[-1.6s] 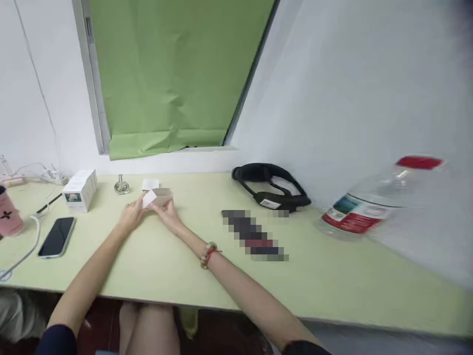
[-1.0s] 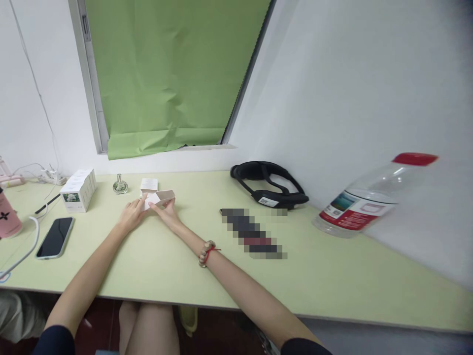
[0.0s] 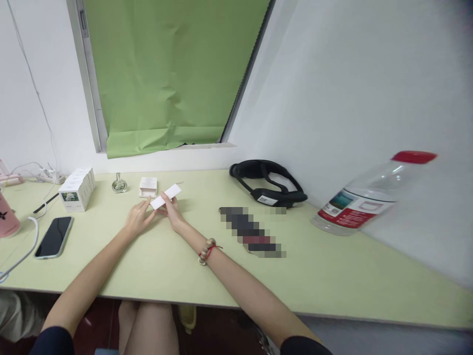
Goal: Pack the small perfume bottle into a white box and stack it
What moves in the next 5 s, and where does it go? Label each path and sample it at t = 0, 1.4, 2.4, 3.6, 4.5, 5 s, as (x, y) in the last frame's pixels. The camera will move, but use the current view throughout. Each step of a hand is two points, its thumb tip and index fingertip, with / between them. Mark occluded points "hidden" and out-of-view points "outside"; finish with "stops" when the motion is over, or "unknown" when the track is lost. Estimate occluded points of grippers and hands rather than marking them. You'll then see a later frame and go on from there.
white perfume box: (166, 196) (173, 196) (161, 199) (162, 196) (178, 193) (167, 196)
white cardboard box insert: (149, 186) (149, 186) (149, 186) (145, 196) (147, 198) (137, 195)
left hand: (155, 211)/(152, 196) (149, 215)/(147, 209) (149, 216)/(147, 210) (146, 212)/(143, 203) (140, 208)/(138, 203) (130, 198)/(126, 196)
right hand: (160, 193)/(164, 194) (167, 192)/(167, 195) (159, 198)/(157, 197) (163, 196)/(160, 196) (175, 185)/(170, 193) (162, 191)/(160, 195)

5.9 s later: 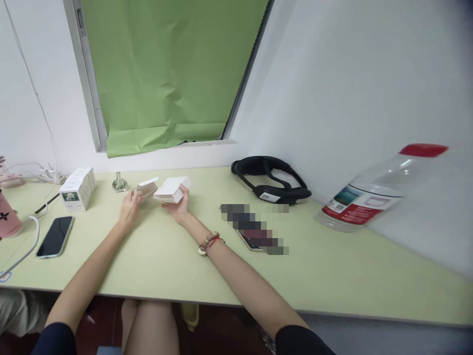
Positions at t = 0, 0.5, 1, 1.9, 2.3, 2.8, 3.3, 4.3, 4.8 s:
white perfume box: (171, 189) (170, 188) (168, 189) (166, 189) (154, 187) (155, 198) (151, 200) stops
white cardboard box insert: (147, 187) (150, 191) (150, 195) (150, 197) (147, 209) (153, 213) hidden hidden hidden
left hand: (140, 200)/(142, 195) (146, 203)/(146, 194) (147, 205)/(148, 200) (150, 205)/(147, 198) (148, 203)/(139, 189) (147, 203)/(143, 189) (141, 200)/(143, 193) (142, 198)/(141, 190) (146, 200)/(140, 185)
right hand: (179, 185)/(166, 186) (174, 183)/(166, 183) (159, 190)/(166, 184) (153, 195)/(163, 188) (151, 199)/(163, 183) (154, 198)/(167, 178) (154, 197)/(156, 190) (153, 198)/(157, 187) (149, 202)/(157, 188)

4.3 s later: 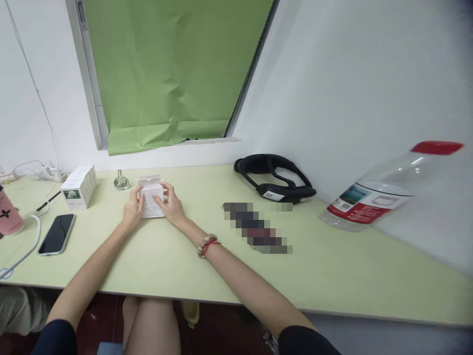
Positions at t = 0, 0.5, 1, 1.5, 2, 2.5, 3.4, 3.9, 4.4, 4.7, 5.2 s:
right hand: (154, 196)/(159, 185) (150, 200)/(158, 186) (151, 199)/(156, 189) (153, 197)/(157, 188) (149, 199)/(153, 190) (155, 196)/(155, 185) (166, 189)/(170, 187) (165, 187)/(153, 195) (158, 192)/(151, 196) (159, 191)/(151, 196) (145, 200)/(147, 195)

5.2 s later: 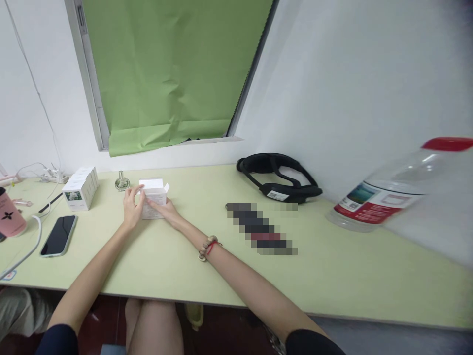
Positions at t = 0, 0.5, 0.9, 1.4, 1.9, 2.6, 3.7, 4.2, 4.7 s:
white perfume box: (154, 199) (158, 188) (159, 187) (155, 186) (155, 186) (154, 188) (153, 187) (150, 190) (148, 195)
small glass perfume bottle: (122, 182) (122, 182) (122, 182) (122, 182) (123, 182) (118, 184) (141, 200) (144, 197) (138, 194)
left hand: (143, 193)/(144, 187) (131, 200)/(128, 190) (126, 198)/(117, 191) (116, 189)/(111, 180) (114, 192)/(118, 185) (118, 190)/(118, 193) (140, 202)/(137, 199) (143, 202)/(142, 195) (139, 196)/(138, 187)
right hand: (147, 201)/(149, 196) (156, 203)/(163, 194) (161, 202)/(167, 197) (158, 202)/(164, 199) (158, 202)/(164, 199) (156, 202)/(162, 198) (156, 198)/(159, 190) (157, 200)/(158, 191) (154, 203)/(151, 196)

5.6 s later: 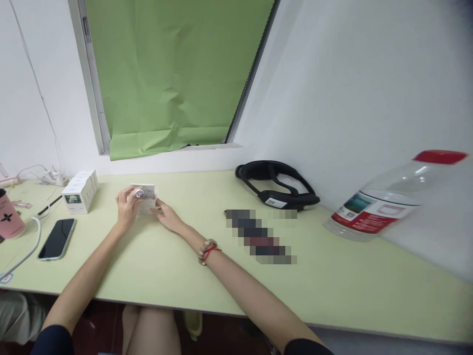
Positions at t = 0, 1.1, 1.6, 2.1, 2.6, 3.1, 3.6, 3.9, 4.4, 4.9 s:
right hand: (151, 209)/(147, 201) (154, 204)/(159, 187) (158, 200)/(152, 195) (161, 199)/(160, 189) (159, 200)/(154, 193) (159, 201)/(154, 195) (158, 201)/(153, 195) (158, 198)/(155, 197) (155, 200)/(151, 195) (159, 197)/(153, 196)

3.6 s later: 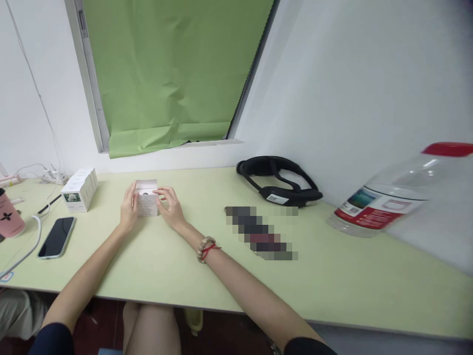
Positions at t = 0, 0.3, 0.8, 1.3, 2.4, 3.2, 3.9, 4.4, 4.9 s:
left hand: (137, 194)/(137, 183) (138, 194)/(143, 191) (141, 198)/(140, 191) (144, 200)/(142, 195) (146, 204)/(150, 196) (144, 204)/(150, 195) (145, 203)/(149, 193) stops

